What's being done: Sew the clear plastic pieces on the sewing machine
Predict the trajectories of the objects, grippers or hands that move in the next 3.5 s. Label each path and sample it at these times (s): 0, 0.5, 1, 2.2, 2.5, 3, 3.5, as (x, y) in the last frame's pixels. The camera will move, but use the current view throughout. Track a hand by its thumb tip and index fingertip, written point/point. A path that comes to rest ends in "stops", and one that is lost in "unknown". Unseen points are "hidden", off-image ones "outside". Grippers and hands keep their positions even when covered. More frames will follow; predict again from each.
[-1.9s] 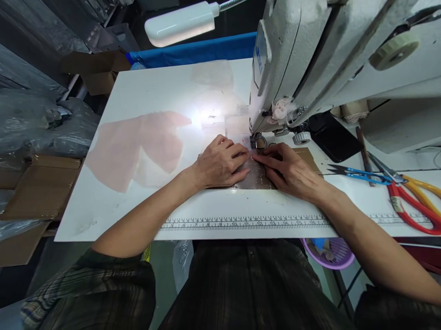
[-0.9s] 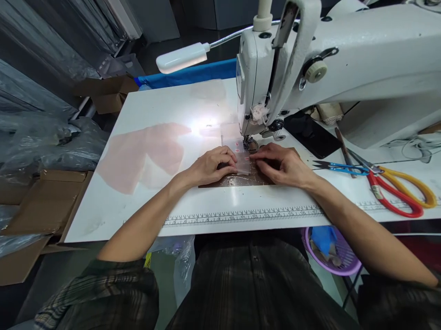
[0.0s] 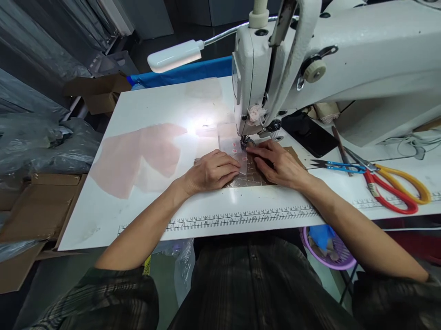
sheer pale pink piece: (233, 152) (233, 153) (232, 151) (228, 139) (227, 136) (225, 128) (220, 123)
left hand: (238, 173)/(240, 174) (240, 177)/(241, 179) (240, 179)/(241, 182) (238, 175)/(243, 159) (237, 172)/(243, 156) (237, 169)/(243, 150) (237, 158)/(238, 136)
right hand: (257, 160)/(246, 151) (256, 164)/(243, 156) (257, 167)/(243, 162) (255, 166)/(243, 158) (257, 163)/(245, 154) (262, 146)/(255, 150) (263, 152)/(261, 151)

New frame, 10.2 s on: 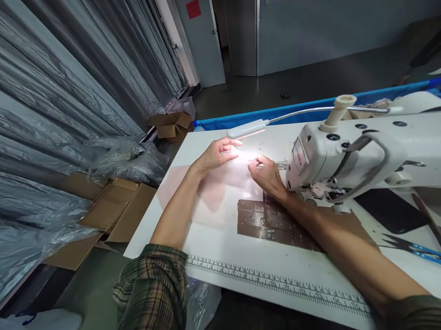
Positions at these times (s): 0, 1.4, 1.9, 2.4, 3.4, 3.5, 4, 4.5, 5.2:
sheer pale pink piece: (241, 160) (243, 164) (247, 154) (250, 146) (252, 151) (252, 151) (257, 151) stops
right hand: (252, 165)/(249, 163) (269, 226)/(258, 203) (361, 275)/(347, 247) (363, 271)/(347, 247) (360, 266)/(347, 246) (360, 266)/(347, 247) (358, 265)/(347, 246) (317, 224)/(311, 218) (302, 227)/(295, 217)

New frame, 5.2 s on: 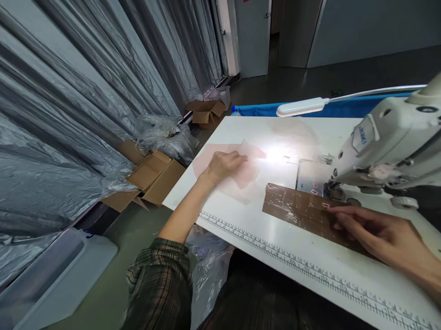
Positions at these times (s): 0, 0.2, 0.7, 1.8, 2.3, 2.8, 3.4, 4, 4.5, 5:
sheer pale pink piece: (227, 172) (265, 190) (239, 167) (235, 171) (320, 244) (357, 246) (381, 324) (320, 239) (330, 221) (336, 224)
left hand: (241, 161)/(244, 162) (291, 199)/(287, 207) (224, 143)/(220, 132) (211, 149)/(203, 137) (240, 152)/(243, 142) (350, 284)/(365, 229) (338, 252)/(339, 258) (307, 211)/(305, 202) (314, 248)/(328, 223) (322, 243)/(334, 215)
right hand: (337, 219)/(328, 212) (329, 227)/(305, 215) (304, 212)/(290, 208) (257, 179)/(252, 178) (385, 256)/(354, 242) (359, 222)/(358, 223) (375, 318)/(358, 282) (359, 222)/(361, 224) (377, 246)/(372, 218) (393, 214)/(393, 211)

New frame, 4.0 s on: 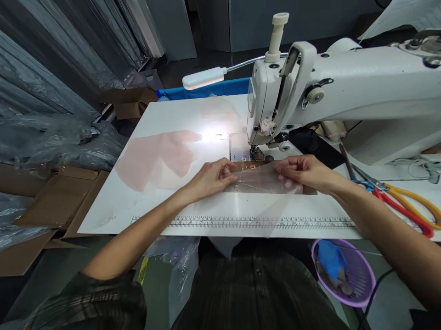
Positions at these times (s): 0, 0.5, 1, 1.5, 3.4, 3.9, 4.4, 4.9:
sheer pale pink piece: (252, 197) (256, 180) (258, 180) (232, 187) (234, 179) (233, 179) (242, 185) (232, 179)
left hand: (238, 178)/(236, 172) (249, 206)/(255, 182) (251, 200)/(257, 174) (233, 168)/(226, 153) (241, 138)/(246, 140) (236, 208)/(239, 209) (241, 194)/(241, 181) (237, 204)/(247, 209)
right hand: (270, 173)/(274, 174) (283, 185)/(280, 167) (284, 159)/(287, 157) (253, 190)/(239, 181) (263, 177)/(249, 176) (266, 172)/(250, 167) (261, 230)/(250, 235) (263, 185)/(244, 184)

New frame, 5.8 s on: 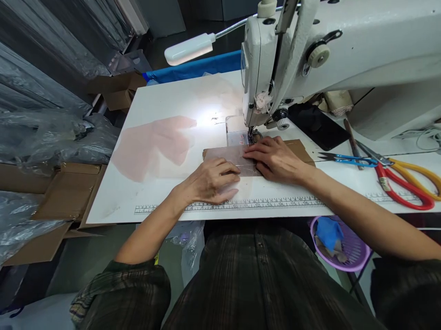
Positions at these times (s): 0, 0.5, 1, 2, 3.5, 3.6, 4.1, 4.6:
left hand: (235, 189)/(237, 186) (238, 186)/(237, 189) (239, 188)/(244, 189) (238, 189)/(240, 191) (246, 153)/(246, 143) (245, 152)/(248, 141) stops
right hand: (256, 166)/(242, 162) (263, 158)/(246, 155) (263, 160)/(247, 158) (266, 160)/(249, 157) (264, 163)/(249, 161) (264, 162)/(248, 158) stops

